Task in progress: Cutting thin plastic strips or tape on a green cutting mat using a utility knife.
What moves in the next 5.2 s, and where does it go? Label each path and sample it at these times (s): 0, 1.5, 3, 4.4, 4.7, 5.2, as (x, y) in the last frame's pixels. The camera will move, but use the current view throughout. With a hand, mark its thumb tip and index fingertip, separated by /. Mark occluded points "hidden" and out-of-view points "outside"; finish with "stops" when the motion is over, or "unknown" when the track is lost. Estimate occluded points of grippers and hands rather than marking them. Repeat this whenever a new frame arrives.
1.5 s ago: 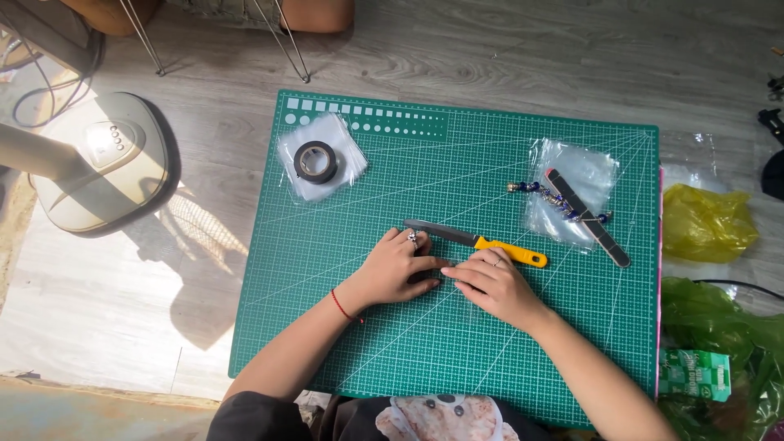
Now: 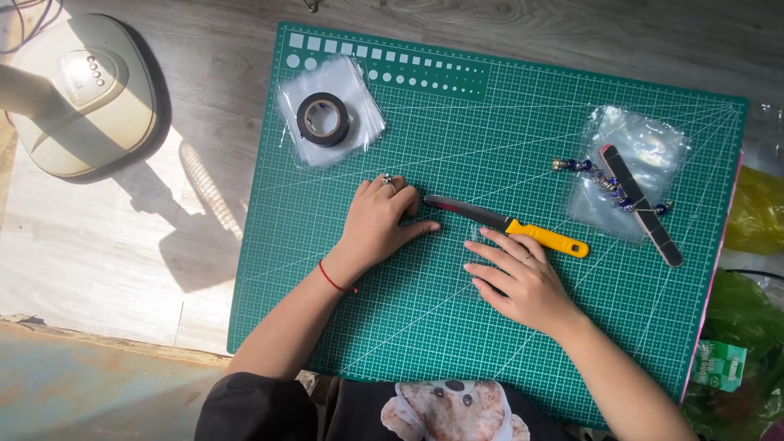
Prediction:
yellow-handled knife: (507, 224) (507, 224) (516, 222) (505, 304) (500, 295) (492, 281)
small clear plastic strip: (475, 243) (472, 254) (472, 259) (465, 249) stops
left hand: (435, 228)/(408, 214) (463, 257)/(459, 252) (468, 267)/(470, 259) (469, 260)/(467, 244) (470, 262)/(469, 239) (473, 261)/(465, 221)
right hand: (471, 279)/(467, 272) (469, 287)/(484, 239) (518, 244)/(521, 216) (510, 321)/(503, 304) (505, 311)/(499, 294) (498, 301)/(494, 280)

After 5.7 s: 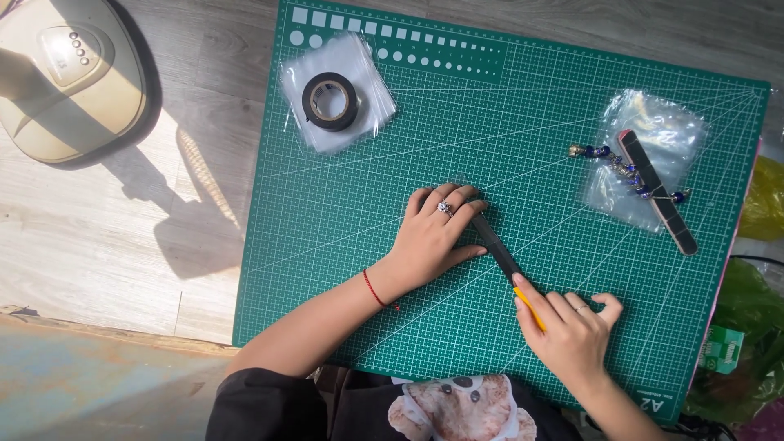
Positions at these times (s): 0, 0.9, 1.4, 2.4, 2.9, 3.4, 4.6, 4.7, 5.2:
yellow-handled knife: (514, 277) (506, 250) (501, 244) (510, 204) stops
black tape roll: (330, 102) (330, 102) (330, 102) (330, 102) (330, 102) (330, 102) (323, 106) (321, 99) (274, 69)
small clear plastic strip: (483, 235) (483, 235) (483, 235) (467, 231) hidden hidden hidden hidden hidden
left hand: (489, 250)/(481, 204) (483, 251)/(483, 189) (484, 251)/(477, 175) (487, 263)/(481, 178) (483, 246)/(482, 197) (481, 247)/(502, 244) (318, 99)/(310, 91) (311, 91)/(302, 88) (272, 61)/(264, 64)
right hand: (521, 296)/(519, 278) (512, 274)/(509, 259) (506, 261)/(502, 247) (483, 238)/(484, 219) outside (771, 333)/outside (356, 63)/(373, 64) (354, 69)/(369, 73) (356, 79)/(372, 83)

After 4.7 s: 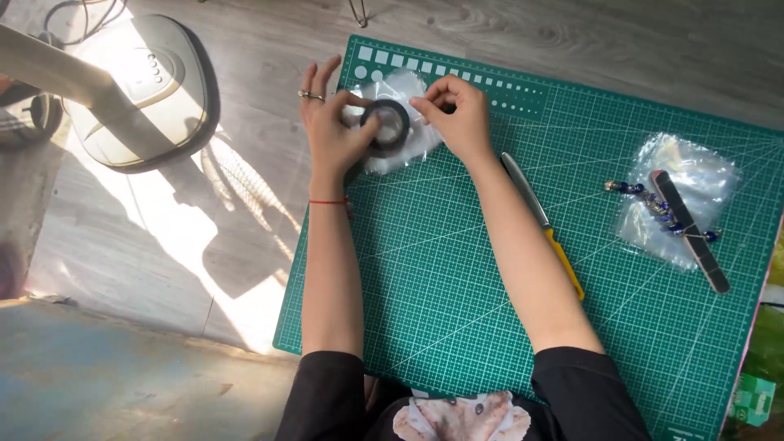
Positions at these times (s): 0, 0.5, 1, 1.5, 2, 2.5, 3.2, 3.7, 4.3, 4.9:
black tape roll: (385, 126) (355, 101) (386, 126) stops
left hand: (371, 119)/(364, 116) (344, 92)/(338, 95) (376, 117)/(366, 112) (310, 82)/(322, 55) (306, 92)/(310, 65) (290, 108)/(302, 79) (319, 104)/(330, 81) (341, 92)/(330, 86) (372, 93)/(349, 87) (387, 93)/(336, 79)
right hand: (411, 102)/(423, 106) (408, 110)/(423, 115) (425, 90)/(436, 88) (459, 81)/(437, 47) (455, 91)/(437, 45) (468, 82)/(446, 41) (450, 87)/(423, 50) (475, 74)/(445, 40) (462, 79)/(428, 47) (425, 101)/(404, 66)

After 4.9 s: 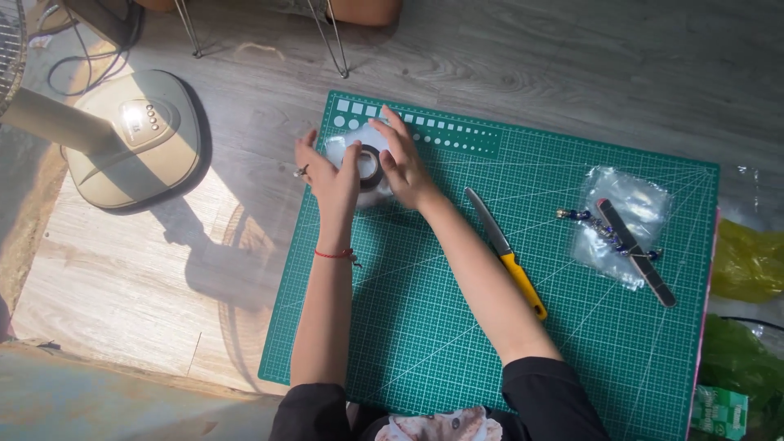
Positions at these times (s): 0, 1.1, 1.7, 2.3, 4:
left hand: (359, 143)/(317, 130) (482, 238)/(473, 194) (476, 233)/(470, 192) (476, 232)/(468, 190) (476, 238)/(473, 202)
right hand: (391, 149)/(375, 119) (632, 302)/(640, 281) (659, 295)/(659, 286) (693, 299)/(679, 296) (660, 336)/(675, 324)

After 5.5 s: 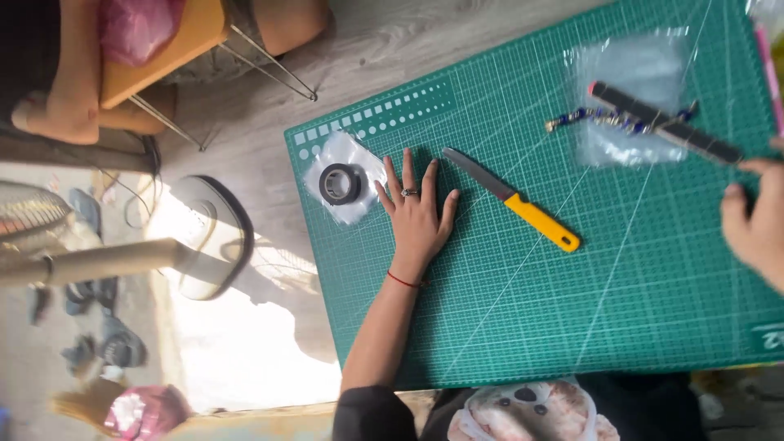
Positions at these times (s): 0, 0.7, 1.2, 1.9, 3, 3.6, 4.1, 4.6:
single clear plastic bag: hidden hidden hidden hidden hidden (627, 150) (627, 239) (518, 257)
left hand: (459, 194)/(437, 164) (460, 198)/(432, 165) (452, 194)/(424, 170) (413, 192)/(389, 175) (644, 189)/(629, 145) (652, 208)/(625, 159) (658, 284)/(602, 176) (494, 261)/(485, 240)

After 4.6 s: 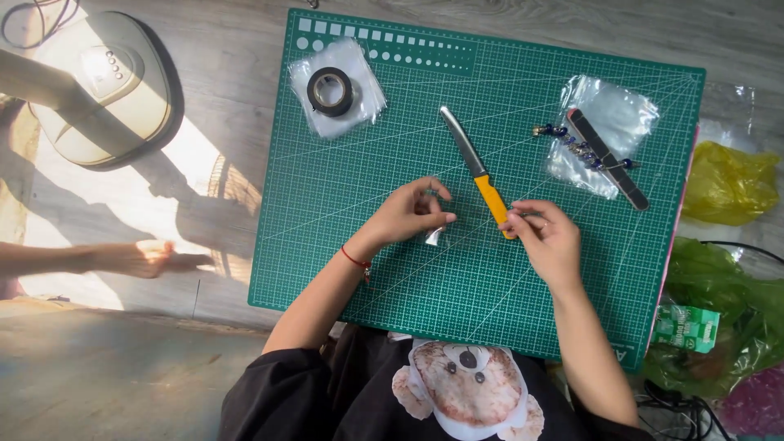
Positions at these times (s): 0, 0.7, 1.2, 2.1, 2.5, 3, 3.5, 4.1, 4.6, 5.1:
yellow-handled knife: (481, 176) (481, 176) (479, 175) (483, 178) (477, 155) (476, 142) stops
single clear plastic bag: (472, 229) (458, 217) (460, 217) (459, 209) (456, 188) (464, 205) (465, 217) stops
left hand: (452, 224)/(452, 203) (439, 202)/(445, 195) (430, 203)/(440, 206) (444, 188)/(449, 183) (432, 176)/(441, 169) (421, 186)/(437, 188) (439, 225)/(446, 204) (449, 230)/(453, 190) (451, 229)/(451, 189) (456, 231)/(448, 190)
right hand: (512, 220)/(515, 207) (487, 227)/(483, 222) (496, 209)/(493, 207) (501, 215)/(500, 214) (493, 189)/(493, 189) (494, 214)/(494, 210) (494, 233)/(493, 229) (501, 215)/(514, 191) (492, 218)/(501, 201) (484, 237)/(496, 209)

